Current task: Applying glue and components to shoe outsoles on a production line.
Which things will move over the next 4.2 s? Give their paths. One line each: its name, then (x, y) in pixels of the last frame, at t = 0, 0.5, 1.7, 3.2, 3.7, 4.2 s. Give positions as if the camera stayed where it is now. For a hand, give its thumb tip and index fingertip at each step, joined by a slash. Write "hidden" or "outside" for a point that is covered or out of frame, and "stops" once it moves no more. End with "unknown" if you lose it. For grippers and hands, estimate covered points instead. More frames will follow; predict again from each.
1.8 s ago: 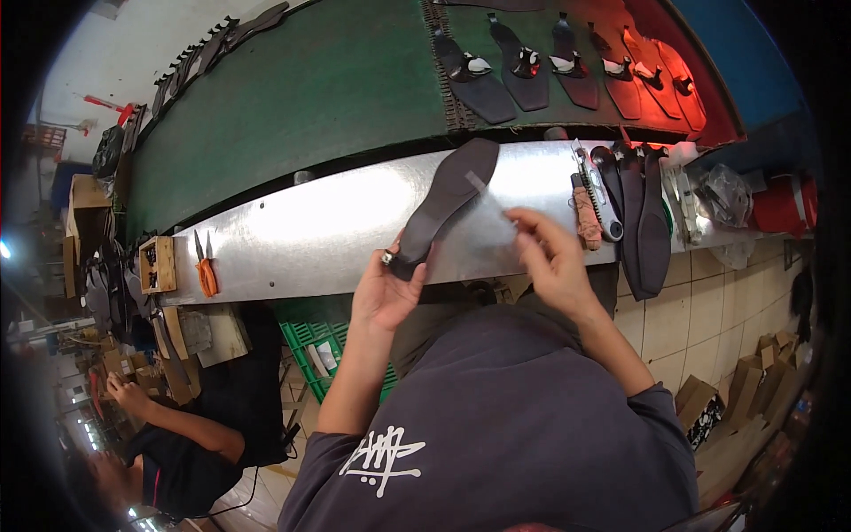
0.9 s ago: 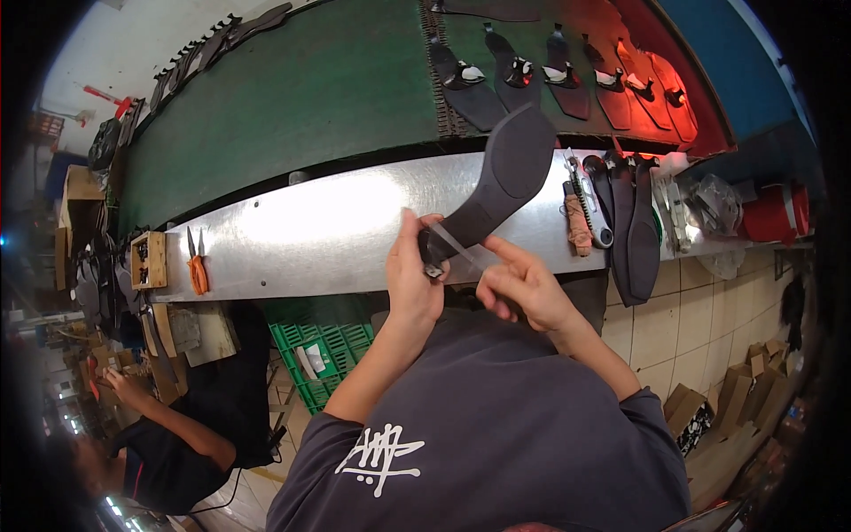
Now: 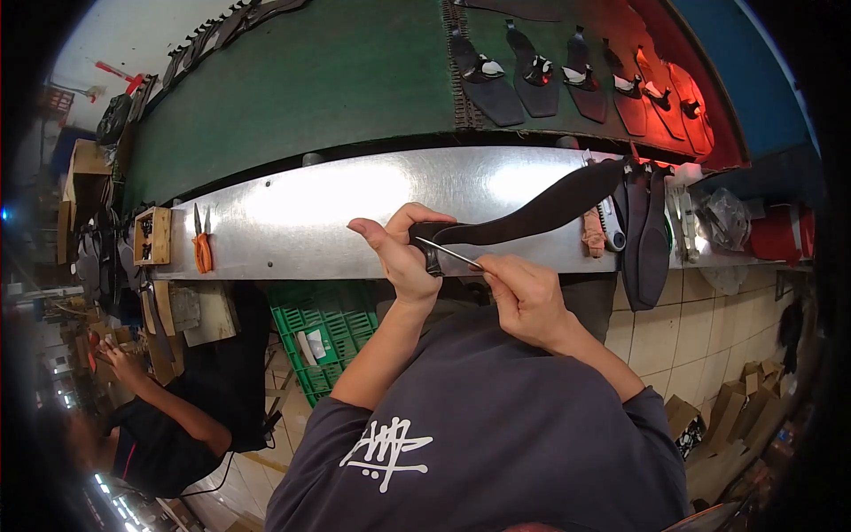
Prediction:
black heeled shoe outsole: (525, 219) (387, 192) (441, 187) (393, 209) (295, 179) (224, 199)
wooden-handled awl: (476, 265) (483, 255) (475, 264) (489, 257) (525, 222) (535, 177)
left hand: (343, 232)/(440, 228) (401, 192)/(440, 207) (430, 206)/(460, 200) (472, 261)/(448, 204) (331, 222)/(330, 196) (364, 139)/(345, 119)
right hand: (491, 276)/(484, 264) (494, 264)/(490, 258) (487, 273)/(477, 209) (493, 261)/(475, 230) (526, 218)/(505, 194) (541, 194)/(536, 168)

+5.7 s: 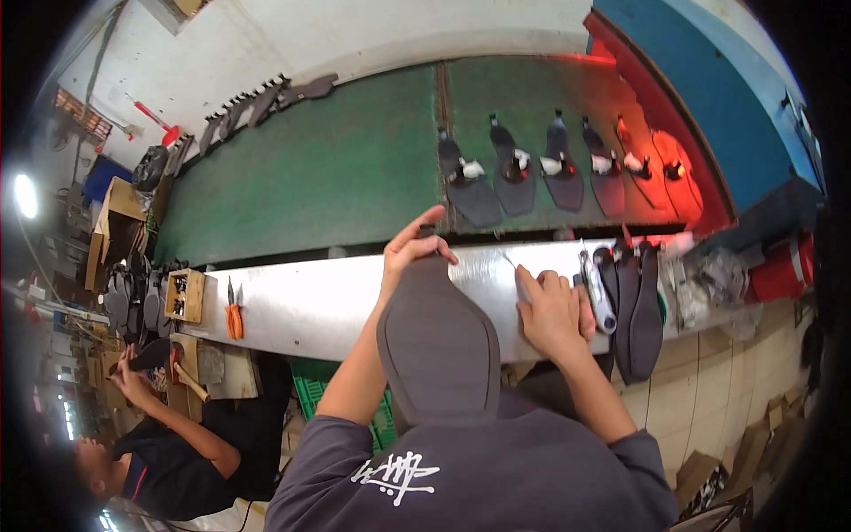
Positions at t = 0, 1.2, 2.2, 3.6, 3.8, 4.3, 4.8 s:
wooden-handled awl: (520, 275) (543, 294) stops
black heeled shoe outsole: (435, 319) (514, 398) (495, 421) (534, 414) (537, 416) (554, 406) (517, 412)
left hand: (433, 240)/(442, 210) (429, 318)/(476, 300) (427, 307)/(489, 312) (469, 323)/(496, 316) (470, 326)/(497, 319) (472, 327)/(496, 316) (457, 311)/(490, 306)
right hand: (527, 304)/(527, 270) (491, 337)/(482, 324) (489, 342)/(494, 336) (497, 334)/(504, 334) (499, 333)/(509, 328) (498, 328)/(500, 319) (490, 340)/(490, 308)

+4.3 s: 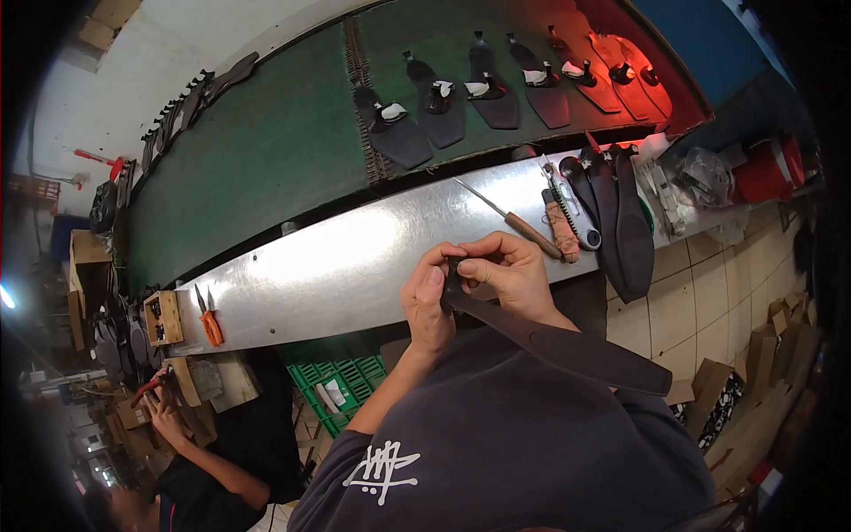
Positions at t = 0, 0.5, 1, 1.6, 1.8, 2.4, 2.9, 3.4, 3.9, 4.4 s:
wooden-handled awl: (509, 217) (509, 217) (509, 217) (498, 212) (489, 209) (450, 293) (460, 288) (468, 287) stops
black heeled shoe outsole: (548, 340) (507, 354) (504, 355) (409, 307) (414, 352) (446, 372) (429, 379) (435, 374) (429, 378) (461, 362)
left hand: (431, 270)/(458, 252) (412, 256)/(449, 242) (422, 253)/(458, 248) (396, 247)/(424, 238) (390, 252)/(419, 243) (394, 255)/(436, 256) (408, 261)/(444, 261) (414, 255)/(449, 258) (420, 257)/(449, 265) (416, 250)/(451, 256)
right hand: (463, 264)/(462, 254) (457, 280)/(449, 244) (461, 276)/(458, 257) (488, 213)/(487, 185) (490, 217)/(486, 192) (454, 300)/(433, 253) (463, 291)/(438, 261) (470, 290)/(444, 258) (473, 291)/(450, 263) (475, 297)/(455, 253)

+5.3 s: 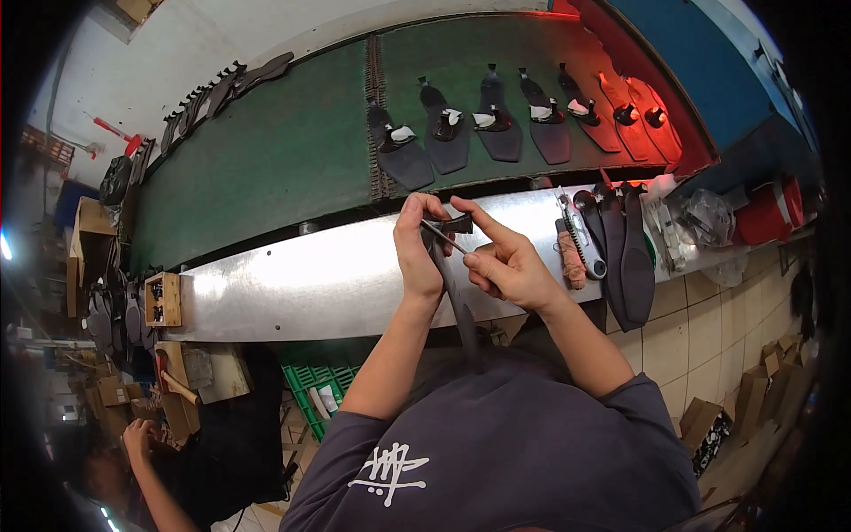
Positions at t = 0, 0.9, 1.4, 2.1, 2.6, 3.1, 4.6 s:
black heeled shoe outsole: (455, 293) (461, 294) (465, 299) stops
left hand: (404, 198)/(439, 213) (396, 215)/(429, 231) (394, 224)/(426, 238) (401, 216)/(432, 232) (402, 217)/(432, 230) (419, 213)/(444, 235) (396, 226)/(430, 242)
right hand: (470, 259)/(458, 202) (465, 262)/(449, 213) (462, 264)/(446, 218) (470, 258)/(453, 220) (470, 264)/(453, 222) (475, 260)/(454, 231) (469, 270)/(452, 235)

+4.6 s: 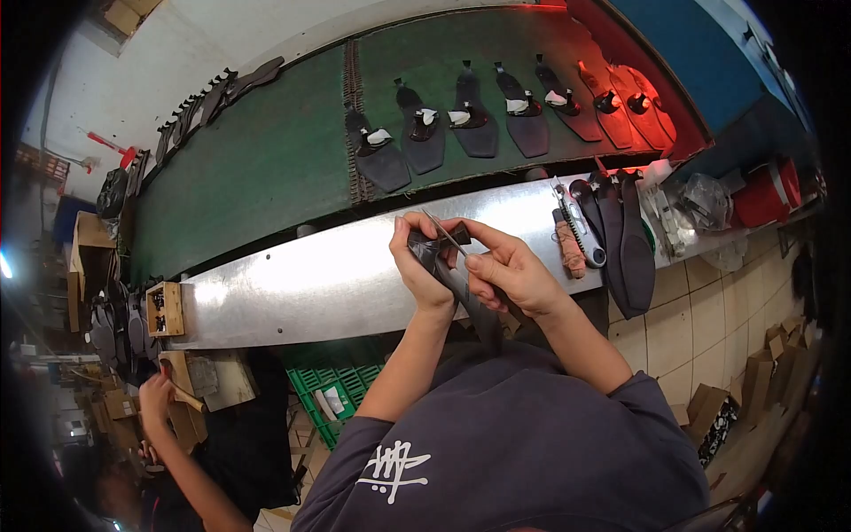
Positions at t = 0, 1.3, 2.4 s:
wooden-handled awl: (465, 257) (440, 296) (442, 308)
black heeled shoe outsole: (465, 295) (474, 216) (486, 264)
left hand: (393, 220)/(428, 235) (353, 226)/(390, 229) (344, 259)/(411, 283)
right hand: (469, 260)/(450, 227) (456, 294)/(429, 264) (447, 311)/(446, 312)

